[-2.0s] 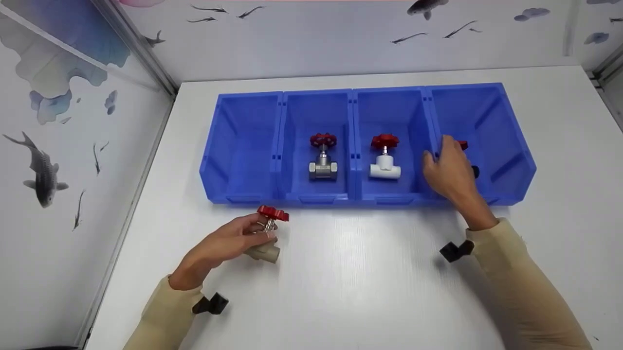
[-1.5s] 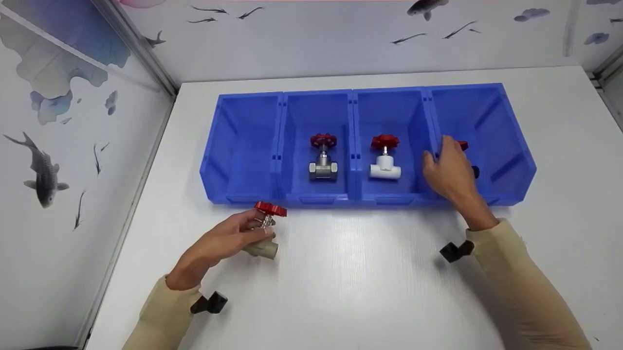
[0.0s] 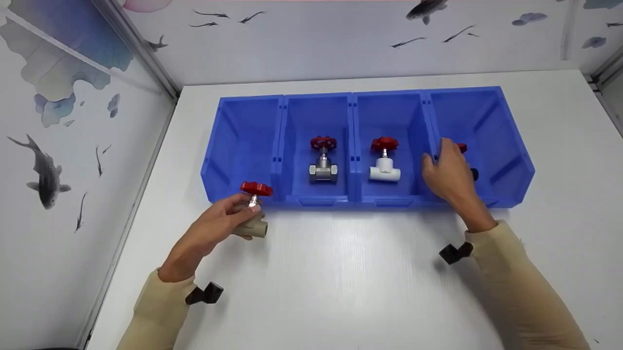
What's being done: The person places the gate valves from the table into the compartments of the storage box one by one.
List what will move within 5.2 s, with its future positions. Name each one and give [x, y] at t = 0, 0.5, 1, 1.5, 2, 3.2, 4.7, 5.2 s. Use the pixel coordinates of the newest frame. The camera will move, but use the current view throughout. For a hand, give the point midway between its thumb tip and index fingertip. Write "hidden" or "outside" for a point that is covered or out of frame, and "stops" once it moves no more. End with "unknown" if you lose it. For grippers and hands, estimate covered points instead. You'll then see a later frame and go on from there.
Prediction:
beige gate valve with red handwheel: [252, 212] [249, 202] [247, 191] [252, 179] [253, 172] [250, 165] stops
left hand: [265, 208] [262, 198] [260, 186] [264, 173] [266, 165] [262, 159] stops

